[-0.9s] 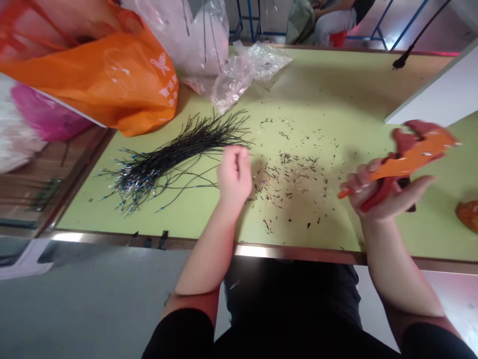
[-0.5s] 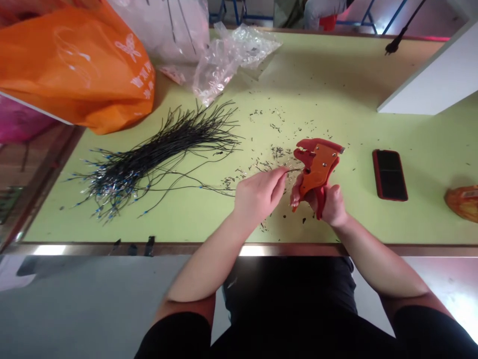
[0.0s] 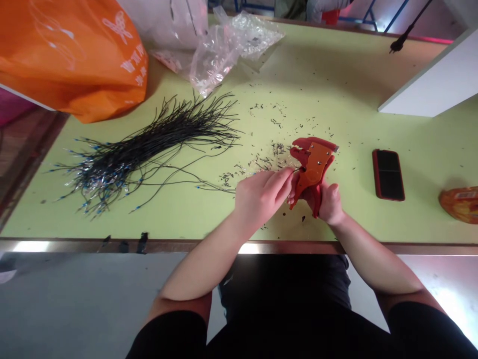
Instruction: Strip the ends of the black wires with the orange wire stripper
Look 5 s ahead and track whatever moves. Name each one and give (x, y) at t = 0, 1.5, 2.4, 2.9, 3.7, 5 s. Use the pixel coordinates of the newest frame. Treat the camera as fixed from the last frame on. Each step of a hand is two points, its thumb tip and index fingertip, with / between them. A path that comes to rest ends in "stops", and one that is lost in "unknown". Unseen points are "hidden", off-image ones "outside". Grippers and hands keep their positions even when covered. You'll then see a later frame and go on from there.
orange wire stripper: (314, 169) (310, 169) (317, 168) (315, 169) (311, 176) (398, 151)
single black wire with blue tip: (258, 184) (252, 184) (258, 190) (259, 191) (248, 182) (230, 163)
left hand: (285, 177)/(292, 175) (282, 174)/(286, 173) (293, 183)/(296, 184) (295, 185)/(298, 184) (277, 169)/(279, 174) (241, 149)/(247, 151)
right hand: (340, 184)/(292, 187) (333, 179)/(286, 181) (334, 177)/(296, 195) (331, 178)/(302, 199) (349, 177)/(294, 202) (426, 159)/(356, 172)

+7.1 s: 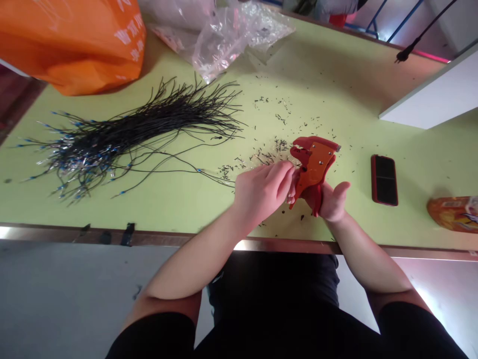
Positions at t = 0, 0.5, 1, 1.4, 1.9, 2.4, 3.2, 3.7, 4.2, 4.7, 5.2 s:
orange wire stripper: (315, 168) (316, 169) (316, 167) (318, 168) (320, 169) (318, 171) (319, 171) (312, 177) (313, 177) (314, 173) (353, 162)
single black wire with blue tip: (255, 181) (257, 183) (259, 184) (260, 186) (261, 186) (261, 187) (256, 175) (252, 172) (252, 171) (249, 169) (245, 162)
left hand: (289, 169)/(289, 174) (289, 174)/(293, 174) (293, 176)/(294, 177) (296, 178)/(296, 181) (294, 180)/(297, 183) (299, 180)/(298, 185) (283, 167)/(284, 170) (277, 163)/(281, 166) (278, 162)/(280, 168) (275, 159)/(277, 162) (264, 147)/(265, 150)
right hand: (349, 183)/(287, 184) (317, 187)/(293, 190) (319, 179)/(293, 181) (333, 172)/(289, 171) (340, 174)/(291, 180) (340, 175)/(289, 185) (353, 167)/(295, 193) (353, 173)/(288, 194) (334, 172)/(295, 202) (341, 176)/(305, 201) (349, 174)/(321, 172)

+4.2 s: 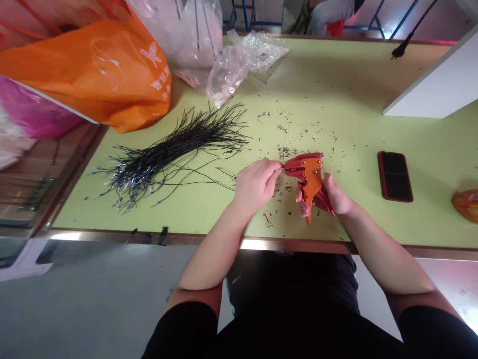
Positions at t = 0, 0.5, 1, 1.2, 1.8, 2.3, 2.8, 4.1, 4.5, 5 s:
orange wire stripper: (311, 177) (311, 174) (343, 160) (316, 164) (310, 170) (314, 169) (320, 170) (310, 179) stops
single black wire with blue tip: (255, 177) (253, 176) (250, 170) (256, 175) (265, 184) (267, 186) (269, 189) (260, 180) stops
left hand: (277, 167)/(281, 172) (275, 164)/(279, 167) (264, 156)/(267, 158) (277, 163)/(279, 161) (286, 173)/(290, 170) (293, 181)/(295, 181) (297, 185)/(300, 184) (282, 170)/(281, 178) stops
right hand: (329, 171)/(298, 202) (334, 174)/(306, 200) (340, 172)/(317, 172) (308, 176)/(292, 175) (301, 181)/(294, 186) (320, 174)/(292, 175) (325, 176)/(305, 183) (332, 179)/(298, 202) (323, 180)/(298, 201) (316, 182)/(302, 203)

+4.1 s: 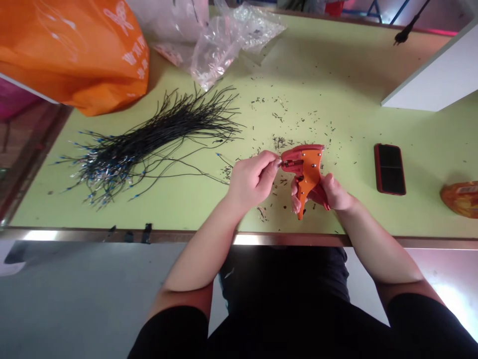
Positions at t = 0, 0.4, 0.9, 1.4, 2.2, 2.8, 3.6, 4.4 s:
orange wire stripper: (308, 172) (308, 172) (308, 172) (375, 145) (308, 164) (311, 163) hidden (314, 162)
single black wire with blue tip: (254, 172) (252, 170) (254, 171) (248, 163) (266, 178) (267, 179) (270, 182) (257, 170)
left hand: (279, 161)/(277, 171) (273, 163)/(273, 171) (276, 163)/(275, 171) (260, 152)/(265, 155) (286, 173)/(286, 179) (287, 174)/(287, 182) (291, 178)/(292, 185) (273, 163)/(276, 171)
right hand: (332, 172)/(294, 195) (323, 173)/(294, 194) (315, 175)/(299, 196) (380, 149)/(338, 162) (323, 173)/(288, 177) (324, 176)/(291, 176) unknown

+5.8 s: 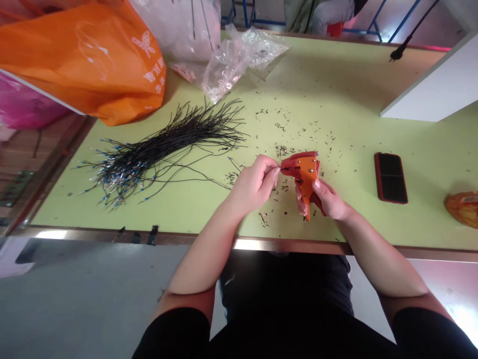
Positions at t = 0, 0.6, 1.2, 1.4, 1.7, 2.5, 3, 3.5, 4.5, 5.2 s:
orange wire stripper: (306, 177) (378, 158) (309, 172) (313, 168) (315, 168) (315, 173) (308, 174) (306, 178) (308, 179) (311, 169)
single black wire with blue tip: (258, 175) (223, 157) (266, 184) (268, 185) (270, 185) (271, 190) (258, 175) (257, 174) (255, 176) (266, 183)
left hand: (278, 170)/(274, 173) (241, 147)/(242, 150) (288, 175)/(289, 177) (292, 178)/(292, 180) (293, 180)/(293, 182) (296, 186)/(298, 187) (277, 166)/(277, 167) (275, 169)/(272, 172) (264, 162)/(265, 168) (287, 175)/(289, 176)
right hand: (313, 180)/(299, 199) (373, 164)/(336, 180) (319, 181)/(290, 191) (323, 180)/(291, 182) (322, 179)/(293, 178) (320, 181)/(303, 204) (325, 177)/(293, 196) (320, 183)/(291, 199) (331, 189)/(301, 203) (324, 179)/(290, 191)

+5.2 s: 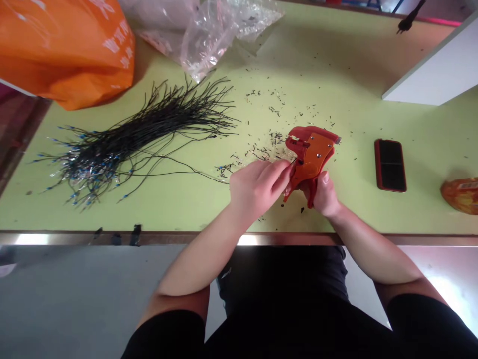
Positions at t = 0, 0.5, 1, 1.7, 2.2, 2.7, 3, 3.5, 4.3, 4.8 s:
orange wire stripper: (311, 158) (307, 157) (308, 156) (309, 158) (311, 161) (321, 154) (329, 150) (319, 159) (309, 159) (309, 160)
right hand: (326, 169)/(288, 183) (325, 172)/(284, 174) (331, 171)/(283, 176) (323, 169)/(286, 176) (315, 170)/(301, 192) (338, 161)/(296, 174) (355, 153)/(305, 170) (350, 168)/(293, 179) (331, 175)/(283, 187) (325, 172)/(284, 184)

